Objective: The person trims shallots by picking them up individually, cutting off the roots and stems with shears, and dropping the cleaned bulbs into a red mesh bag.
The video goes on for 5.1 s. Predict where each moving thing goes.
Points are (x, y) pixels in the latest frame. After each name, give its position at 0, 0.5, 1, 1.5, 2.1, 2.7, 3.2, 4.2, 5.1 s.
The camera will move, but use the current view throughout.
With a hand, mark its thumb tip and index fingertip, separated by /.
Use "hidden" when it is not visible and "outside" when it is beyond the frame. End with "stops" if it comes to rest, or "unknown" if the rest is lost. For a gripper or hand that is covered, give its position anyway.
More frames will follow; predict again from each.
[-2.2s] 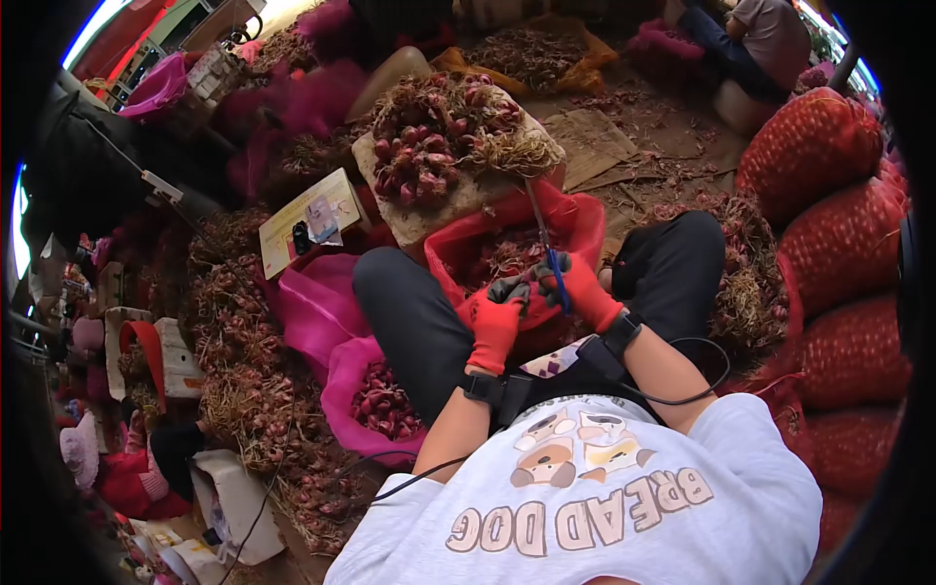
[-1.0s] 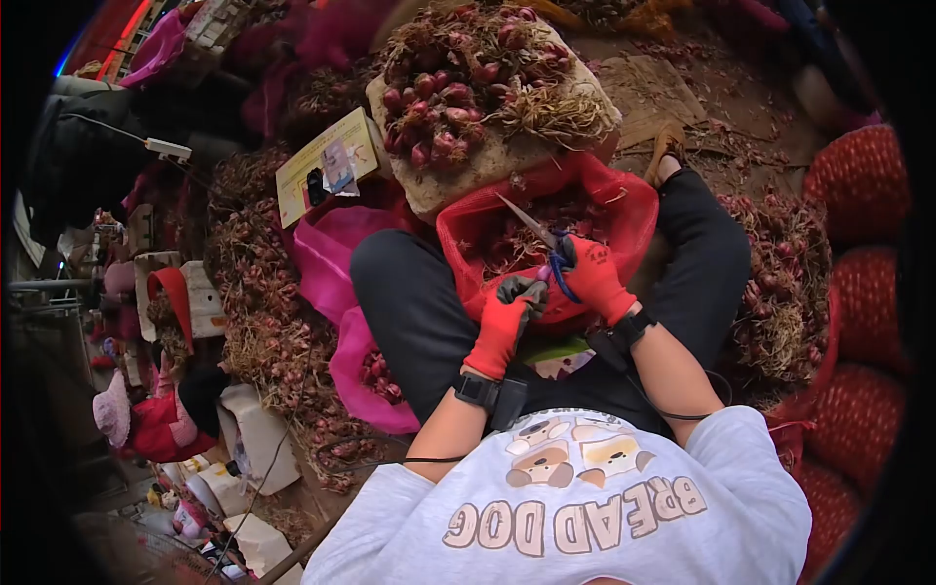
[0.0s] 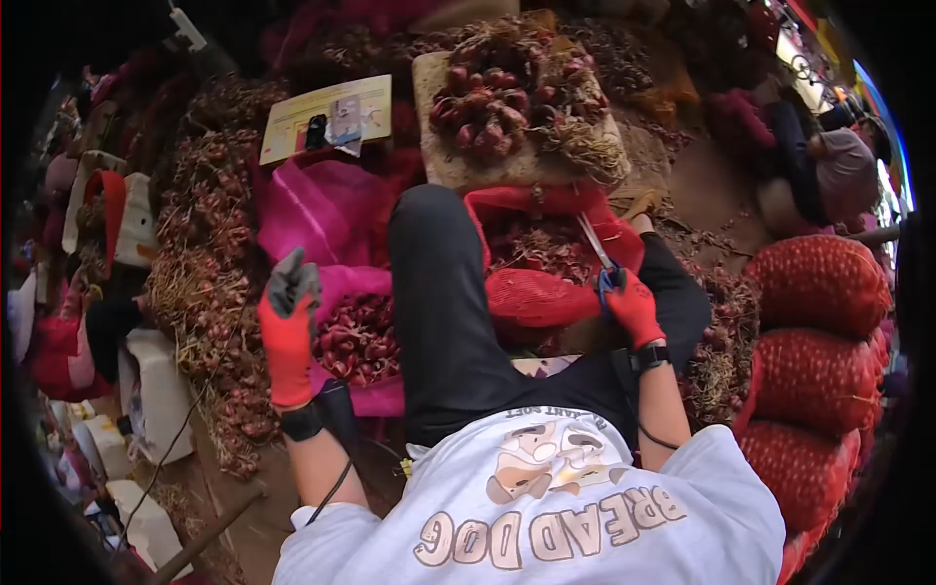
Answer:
blue-handled shears: (605, 265) (603, 286) (606, 282) (615, 275) (559, 191) (530, 205) (528, 233) (586, 126) (592, 109)
left hand: (311, 287)/(299, 254) (594, 262)/(628, 86) (630, 223)/(626, 81) (707, 89)/(656, 10) (563, 158)/(576, 178) (532, 179)/(547, 194) (539, 207)/(545, 216) (490, 127)/(495, 128) (558, 145)/(544, 108)
right hand: (605, 285)/(613, 278) (601, 306)/(615, 301) (608, 273)/(619, 263) (607, 284)/(604, 280) (588, 247)/(609, 231) (537, 248)/(553, 229) (527, 262)/(539, 243) (587, 149)/(597, 140) (595, 128)/(593, 121)

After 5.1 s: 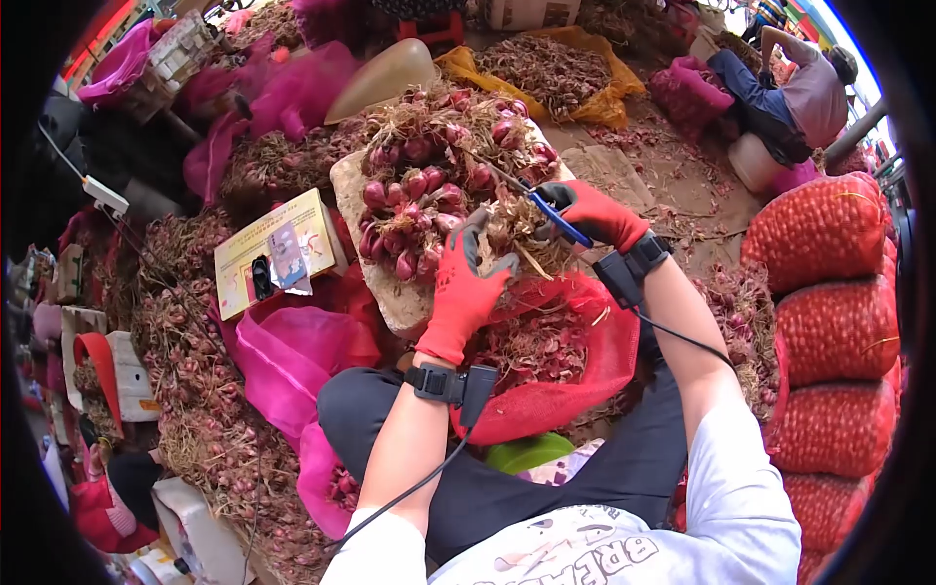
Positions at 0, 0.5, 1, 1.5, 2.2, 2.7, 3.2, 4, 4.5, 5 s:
blue-handled shears: (538, 202) (521, 181) (526, 179) (504, 194) (610, 233) (578, 332) (601, 344) (590, 353) (607, 367) (596, 392)
bunch of shallots with dry stems: (519, 222) (499, 205) (507, 212) (501, 173) (516, 215) stops
small purple shallot: hidden hidden hidden (457, 225) (482, 266) (540, 332) (549, 358) (560, 347) (548, 337) (553, 354)
left hand: (508, 263)/(479, 218) (490, 242)/(488, 229) (512, 254)/(496, 216) (476, 241)/(473, 226) (436, 236)/(487, 237) (516, 306)/(548, 309) (546, 351)/(544, 354) (551, 356)/(556, 352) (542, 349)/(545, 350) (552, 366)/(553, 363)
right hand: (548, 228)/(543, 215) (542, 210)/(532, 192) (538, 213)/(533, 192) (531, 209)/(523, 183) (589, 235)/(591, 224) (555, 339)/(560, 316) (567, 369)/(562, 351) (567, 368)/(570, 354) (585, 384)/(597, 368) (583, 414)/(606, 394)

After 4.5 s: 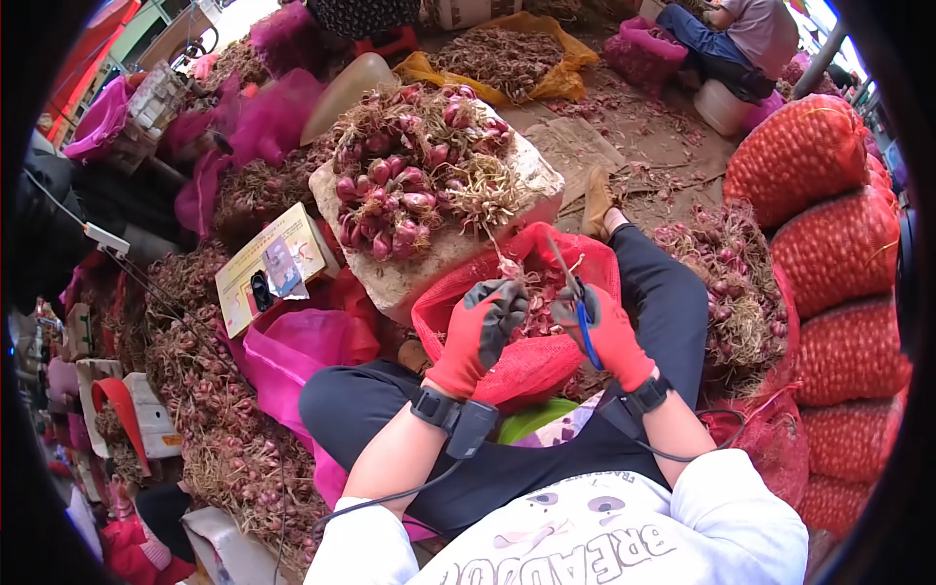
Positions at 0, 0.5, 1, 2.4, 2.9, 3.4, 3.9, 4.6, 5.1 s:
blue-handled shears: (576, 295) (572, 323) (568, 339) (581, 318) (571, 308) (577, 310) (555, 331) (562, 339) (564, 336)
small purple shallot: (512, 276) (518, 289) (527, 297) (546, 324) (537, 331) (508, 316) (509, 310) (498, 306) (499, 309)
left hand: (508, 288)/(512, 289) (518, 300)/(521, 299) (525, 317)/(522, 297) (527, 325)/(532, 314) (532, 330)/(539, 333) (490, 307)/(506, 313) (500, 319)/(507, 320) (483, 308)/(488, 297) (487, 311)/(492, 299)
right hand: (557, 315)/(568, 299) (563, 346)/(584, 325) (560, 351)/(574, 354) (560, 327)/(558, 318) (546, 319)/(544, 317) (562, 325)/(567, 315) (556, 351)/(573, 325) (559, 358)/(579, 340) (564, 352)/(582, 338)

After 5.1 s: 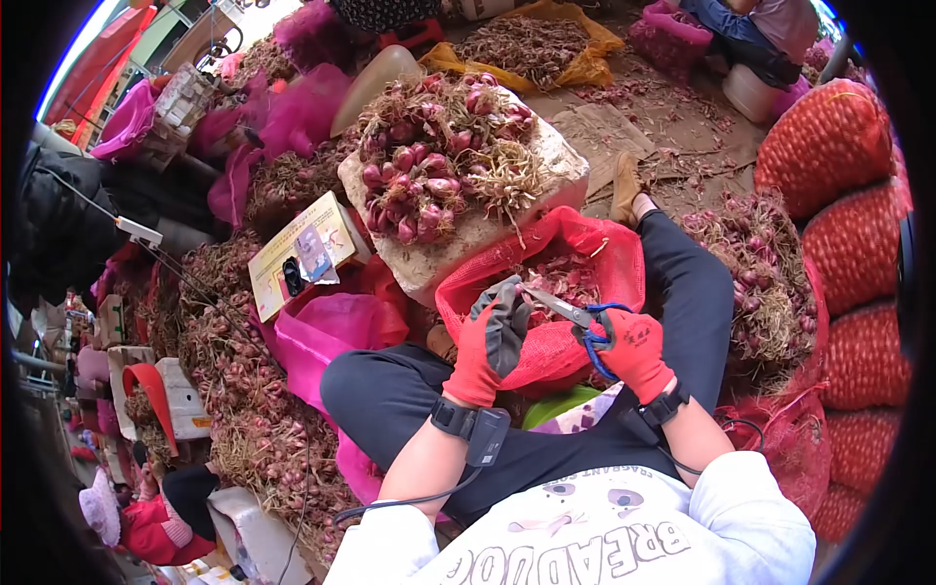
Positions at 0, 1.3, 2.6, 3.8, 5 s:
blue-handled shears: (584, 319) (616, 303) (517, 242) (560, 290) (568, 288)
purple shallot with roots: hidden hidden (461, 221) (530, 307) (535, 318)
left hand: (504, 291)/(510, 280) (462, 238)/(455, 222) (463, 230)/(462, 211) (533, 320)/(537, 299) (512, 309)/(523, 309)
right hand: (583, 336)/(602, 322) (626, 330)/(623, 319) (513, 250)/(512, 265) (549, 319)/(545, 304) (563, 312)/(548, 308)

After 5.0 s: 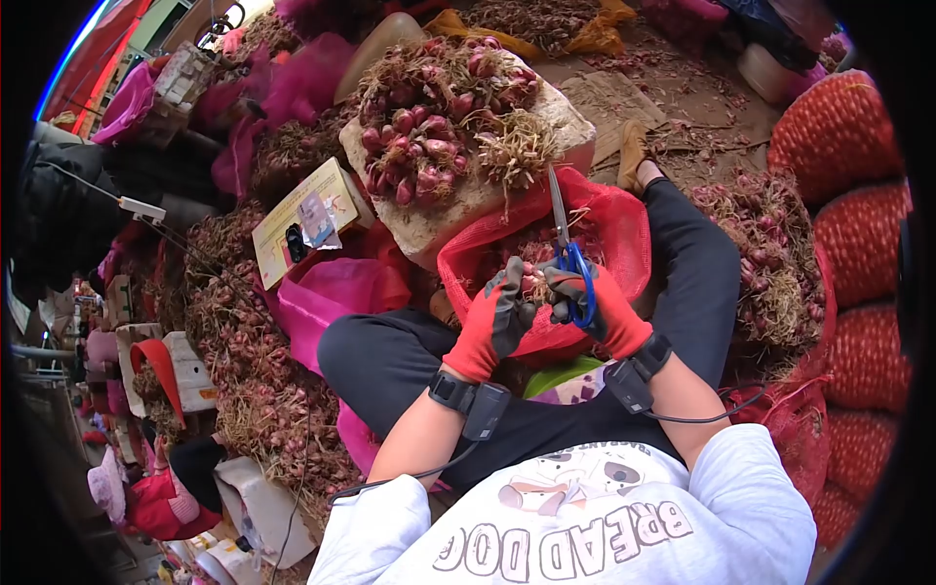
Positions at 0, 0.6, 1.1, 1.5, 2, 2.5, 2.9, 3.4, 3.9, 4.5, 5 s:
blue-handled shears: (567, 252) (565, 251) (573, 251) (590, 235) (586, 235) (595, 231) (607, 226) (586, 237) (588, 247) (584, 244) (583, 260)
left hand: (511, 273)/(523, 273) (498, 273)/(526, 257) (535, 294)/(538, 277) (501, 274)/(524, 270) (495, 274)/(518, 269) (524, 287)/(542, 282) (527, 280)/(538, 275) (537, 294)/(542, 282) (541, 290)/(540, 281) (543, 287)/(546, 280) (540, 273)/(538, 253)
right hand: (562, 276)/(547, 272) (558, 278)/(546, 274) (555, 268)/(550, 259) (570, 258)/(556, 251) (560, 269)/(553, 243) (572, 259)/(561, 243) (577, 252)/(572, 237) (564, 271)/(555, 255) (559, 265)/(562, 248) (562, 274)/(554, 260) (560, 280)/(560, 259)

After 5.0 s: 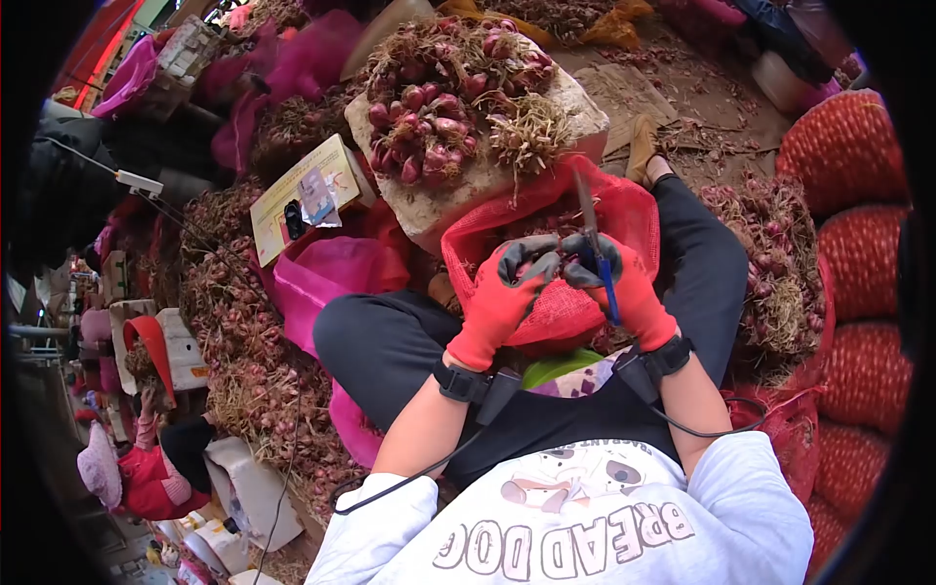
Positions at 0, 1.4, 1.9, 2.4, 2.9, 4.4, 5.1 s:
blue-handled shears: (597, 250) (595, 247) (587, 262) (616, 241) (630, 237) (593, 242) (593, 241)
purple shallot with roots: (560, 260) (560, 266) (554, 268) (481, 289) hidden hidden hidden
left hand: (552, 261)/(550, 240) (553, 281)/(562, 260) (553, 274)/(558, 263) (471, 294)/(483, 272) (318, 414)/(310, 403) (541, 266)/(543, 263) (535, 260)/(539, 251)
right hand: (572, 269)/(573, 248) (569, 273)/(570, 272) (562, 278)/(569, 268) (609, 255)/(610, 249) (614, 246)/(615, 250) (573, 252)/(569, 257) (573, 254)/(573, 258)

